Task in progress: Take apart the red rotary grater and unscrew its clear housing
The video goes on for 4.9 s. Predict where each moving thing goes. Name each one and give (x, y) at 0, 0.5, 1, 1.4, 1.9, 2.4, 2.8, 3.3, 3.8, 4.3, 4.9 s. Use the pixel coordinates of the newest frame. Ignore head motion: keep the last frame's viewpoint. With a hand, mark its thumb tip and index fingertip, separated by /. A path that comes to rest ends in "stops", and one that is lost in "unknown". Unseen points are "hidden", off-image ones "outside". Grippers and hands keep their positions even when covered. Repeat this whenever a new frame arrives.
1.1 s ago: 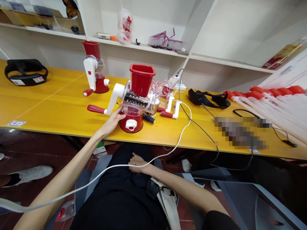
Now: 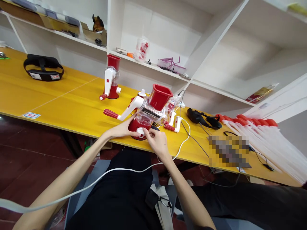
red rotary grater with clear housing: (147, 117) (147, 117) (147, 117) (147, 117) (149, 119) (147, 116) (143, 113) (139, 111) (135, 112) (135, 112) (141, 112)
red food pusher: (160, 97) (159, 97) (158, 96) (158, 96) (163, 99) (159, 96) (153, 93) (147, 91) (140, 90) (139, 91) (145, 92)
left hand: (142, 136)/(140, 110) (142, 136)/(140, 110) (141, 136)/(141, 111) (142, 129)/(140, 111) (143, 138)/(142, 113) (142, 135)/(142, 115) (143, 132)/(140, 113) (137, 128)/(136, 114) (128, 122)/(128, 114) (136, 120)/(130, 114) (141, 123)/(132, 114)
right hand: (142, 128)/(148, 139) (140, 128)/(142, 142) (141, 125)/(141, 142) (141, 127)/(142, 143) (141, 126)/(143, 139) (148, 127)/(150, 129) (143, 128)/(146, 118) (139, 131)/(143, 118) (140, 132)/(140, 120) (138, 135)/(139, 118) (137, 132)/(144, 116)

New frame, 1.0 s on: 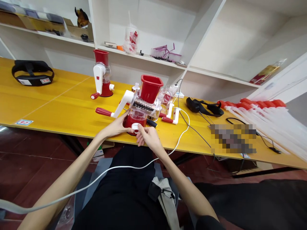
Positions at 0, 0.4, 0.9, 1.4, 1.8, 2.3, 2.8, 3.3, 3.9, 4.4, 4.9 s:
red rotary grater with clear housing: (140, 112) (140, 112) (142, 114) (141, 111) (137, 108) (132, 106) (127, 108) (127, 108) (134, 107) (125, 101) (123, 100)
red food pusher: (150, 89) (150, 89) (155, 91) (151, 89) (145, 86) (138, 85) (130, 85) (130, 85) (136, 85) (124, 78) (120, 78)
black-handled screwdriver: (152, 123) (152, 123) (152, 123) (152, 123) (152, 123) (152, 123) (152, 123) (152, 123) (152, 123) (150, 117) (153, 121)
left hand: (136, 132)/(135, 106) (136, 125)/(133, 106) (138, 134)/(136, 109) (137, 131)/(137, 111) (137, 127)/(134, 108) (131, 124)/(130, 110) (121, 119)/(122, 111) (129, 116)/(124, 111) (135, 119)/(126, 110) (128, 113)/(117, 105) (125, 112)/(116, 107)
right hand: (135, 121)/(137, 138) (134, 123)/(138, 139) (134, 121)/(138, 135) (142, 122)/(145, 124) (138, 124)/(141, 113) (134, 127)/(137, 113) (134, 128)/(135, 115) (133, 131)/(133, 114) (133, 128)/(138, 111) (149, 120)/(146, 117) (154, 126)/(152, 123)

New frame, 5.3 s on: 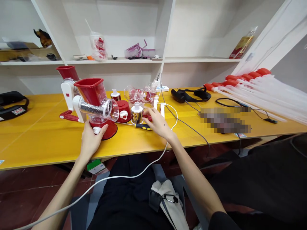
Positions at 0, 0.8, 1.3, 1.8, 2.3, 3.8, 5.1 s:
red rotary grater with clear housing: (97, 114) (100, 115) (103, 118) (97, 118) (104, 117) (103, 113) (108, 111)
red food pusher: (92, 91) (96, 93) (102, 94) (92, 94) (101, 93) (79, 64) (154, 118)
left hand: (106, 125)/(95, 120) (106, 125)/(94, 119) (108, 127)/(98, 120) (65, 106)/(71, 105) (107, 88)/(108, 84) (86, 63)/(87, 45) (119, 128)/(102, 115)
right hand: (143, 120)/(143, 117) (136, 119)/(139, 107) (143, 114)/(142, 110) (127, 127)/(123, 125) (123, 137)/(127, 139) (123, 136)/(125, 138) (151, 123)/(153, 109)

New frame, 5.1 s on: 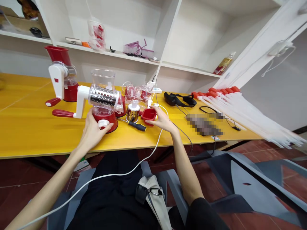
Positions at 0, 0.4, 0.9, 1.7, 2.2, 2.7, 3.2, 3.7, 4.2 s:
red rotary grater with clear housing: (103, 104) (100, 105) (101, 105) (95, 108) (93, 109) (94, 110) (102, 108) stops
left hand: (114, 123)/(97, 107) (106, 123)/(94, 107) (105, 123)/(91, 106) (98, 123)/(91, 114) (95, 125)/(91, 113) (83, 119)/(77, 135) (91, 118)/(88, 131) (90, 118)/(88, 131) (94, 122)/(86, 131)
right hand: (146, 121)/(148, 108) (147, 125)/(147, 113) (147, 119)/(147, 108) (116, 131)/(121, 136) (114, 137)/(118, 139) (114, 137)/(118, 139) (116, 129)/(115, 116) (114, 133)/(105, 119) (114, 133)/(106, 118)

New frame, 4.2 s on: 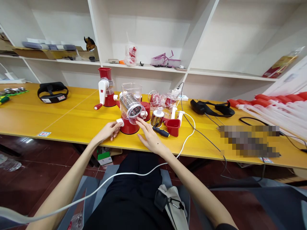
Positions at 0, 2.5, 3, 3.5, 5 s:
left hand: (125, 123)/(118, 130) (123, 121)/(119, 127) (123, 121)/(119, 127) (123, 119)/(119, 131) (120, 118)/(119, 131)

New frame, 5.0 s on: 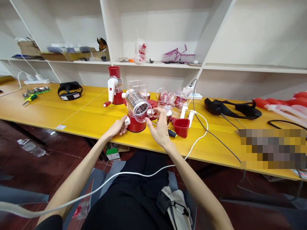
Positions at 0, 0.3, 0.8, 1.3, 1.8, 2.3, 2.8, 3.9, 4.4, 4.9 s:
left hand: (126, 115)/(125, 128) (128, 116)/(127, 126) (128, 117)/(127, 126) (130, 121)/(126, 124) (129, 123)/(124, 124) (129, 125)/(125, 120) (135, 122)/(129, 112) (130, 119)/(124, 122) stops
right hand: (145, 119)/(150, 110) (138, 125)/(138, 114) (140, 130)/(139, 115) (140, 131)/(139, 115) (140, 131)/(138, 115) (140, 131)/(139, 114) (139, 132)/(143, 110) (138, 133)/(139, 114) (138, 133)/(139, 114) (144, 123)/(138, 112)

